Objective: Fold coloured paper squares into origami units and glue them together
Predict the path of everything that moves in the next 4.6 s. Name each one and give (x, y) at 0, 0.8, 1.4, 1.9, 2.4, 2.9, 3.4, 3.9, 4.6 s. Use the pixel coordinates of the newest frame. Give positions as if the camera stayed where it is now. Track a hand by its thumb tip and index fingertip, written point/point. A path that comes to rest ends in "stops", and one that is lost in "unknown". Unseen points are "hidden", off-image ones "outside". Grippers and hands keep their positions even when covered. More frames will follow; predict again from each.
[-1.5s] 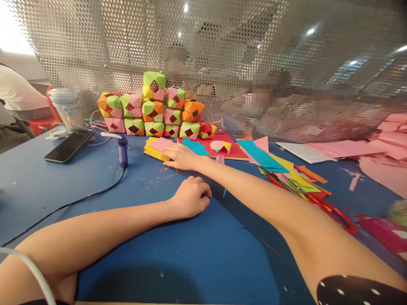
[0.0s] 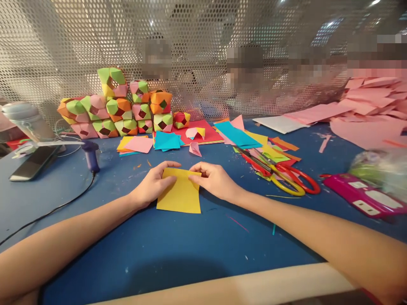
yellow paper square: (180, 191) (192, 188) (191, 198) (190, 198) (191, 198) stops
left hand: (180, 178)/(180, 167) (175, 182)/(182, 177) (172, 190)/(179, 191) (170, 192)/(175, 192) (171, 191)/(175, 193) (170, 189)/(174, 193) (170, 188)/(173, 192) (168, 188)/(172, 192) (174, 182)/(181, 186)
right hand: (189, 176)/(189, 174) (194, 177)/(195, 174) (199, 194)/(193, 197) (202, 198)/(199, 203) (206, 200)/(201, 205) (207, 200)/(202, 204) (209, 202)/(203, 206) (210, 207)/(203, 210) (213, 208)/(203, 212)

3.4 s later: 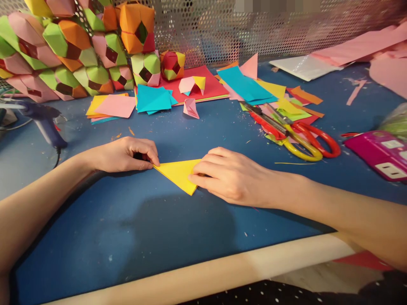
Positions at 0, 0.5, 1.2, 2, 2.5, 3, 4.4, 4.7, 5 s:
yellow paper square: (182, 175) (181, 174) (183, 174) (182, 173) (183, 173) (192, 172) (187, 169) (188, 170) (183, 164)
left hand: (154, 165)/(158, 169) (151, 165)/(157, 169) (156, 158)/(167, 162) (154, 159)/(151, 163) (161, 161)/(151, 160) (184, 173)/(188, 177) (172, 181)/(159, 183) (179, 179)/(168, 173) (181, 180)/(182, 162)
right hand: (202, 179)/(195, 181) (203, 185)/(194, 187) (207, 185)/(195, 189) (211, 187)/(198, 191) (212, 188)/(198, 191) (209, 187)/(201, 190) (231, 151)/(230, 159) (207, 156)/(196, 145) (199, 160)/(186, 150)

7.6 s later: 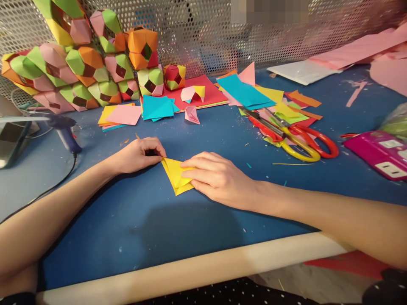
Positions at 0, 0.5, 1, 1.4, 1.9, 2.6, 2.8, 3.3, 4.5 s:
yellow paper square: (178, 175) (178, 176) (178, 176) (178, 176) (179, 178) (189, 177) (190, 177) (193, 177) (188, 176)
left hand: (165, 159)/(164, 160) (162, 159)/(163, 161) (161, 159)/(163, 161) (160, 159)/(163, 162) (174, 164)/(178, 165) (185, 184)/(178, 180) (184, 183)/(184, 180) (182, 185)/(192, 182) (179, 184)/(168, 175)
right hand: (192, 178)/(182, 178) (192, 181)/(183, 183) (191, 183)/(184, 184) (192, 182)/(185, 185) (193, 182)/(185, 186) (213, 173)/(204, 168) (216, 173)/(206, 170) (216, 174)/(205, 168) (214, 164)/(205, 166)

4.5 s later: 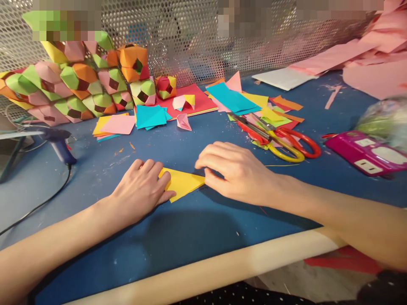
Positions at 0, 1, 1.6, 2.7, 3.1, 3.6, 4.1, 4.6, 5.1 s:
yellow paper square: (181, 183) (178, 197) (182, 190) (178, 172) (174, 166) (176, 164) (178, 165) (176, 167) (178, 170)
left hand: (173, 192)/(163, 183) (175, 199)/(174, 188) (181, 201)/(166, 178) (160, 160)/(160, 151) (166, 165)/(168, 158) (164, 165)/(167, 158) (166, 164)/(169, 160) (170, 170)/(171, 151) (166, 165)/(162, 149)

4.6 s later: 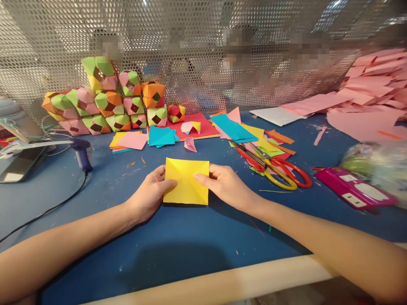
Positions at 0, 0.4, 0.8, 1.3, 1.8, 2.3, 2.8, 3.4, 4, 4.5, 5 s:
yellow paper square: (186, 181) (187, 185) (188, 187) (195, 191) (195, 195) (188, 186) (189, 191) (189, 201) (189, 187) (192, 193) (189, 188)
left hand: (182, 183)/(183, 167) (178, 179)/(175, 165) (175, 177)/(173, 168) (183, 181)/(183, 184) (183, 185)/(181, 184) (172, 181)/(173, 172) (170, 189)/(180, 177) (170, 191)/(185, 184) (173, 179)/(176, 168) (181, 187)/(181, 180) (178, 179)/(177, 175)
right hand: (194, 176)/(188, 174) (194, 178)/(186, 175) (196, 182)/(189, 178) (199, 181)/(192, 173) (198, 177)/(194, 163) (199, 181)/(192, 160) (198, 190)/(185, 169) (201, 191)/(185, 182) (199, 182)/(190, 168) (196, 183)/(191, 169) (194, 178)/(191, 169)

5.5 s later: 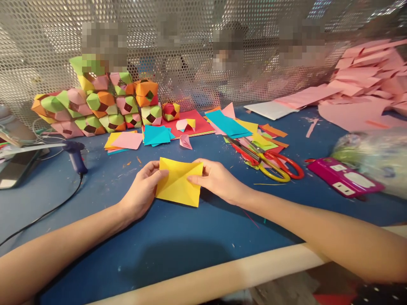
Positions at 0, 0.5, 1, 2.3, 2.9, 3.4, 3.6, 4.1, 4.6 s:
yellow paper square: (179, 181) (181, 184) (182, 189) (186, 198) (185, 198) (182, 198) (180, 197) stops
left hand: (170, 172)/(168, 167) (173, 178)/(175, 175) (176, 175)/(178, 177) (182, 185)/(179, 196) (181, 186)/(176, 196) (180, 186)/(177, 194) (179, 185)/(175, 193) (179, 183)/(172, 191) (181, 186)/(178, 190)
right hand: (186, 179)/(185, 171) (186, 175)/(186, 173) (188, 174)/(191, 170) (187, 178)/(188, 185) (186, 180)/(189, 188) (190, 184)/(185, 183) stops

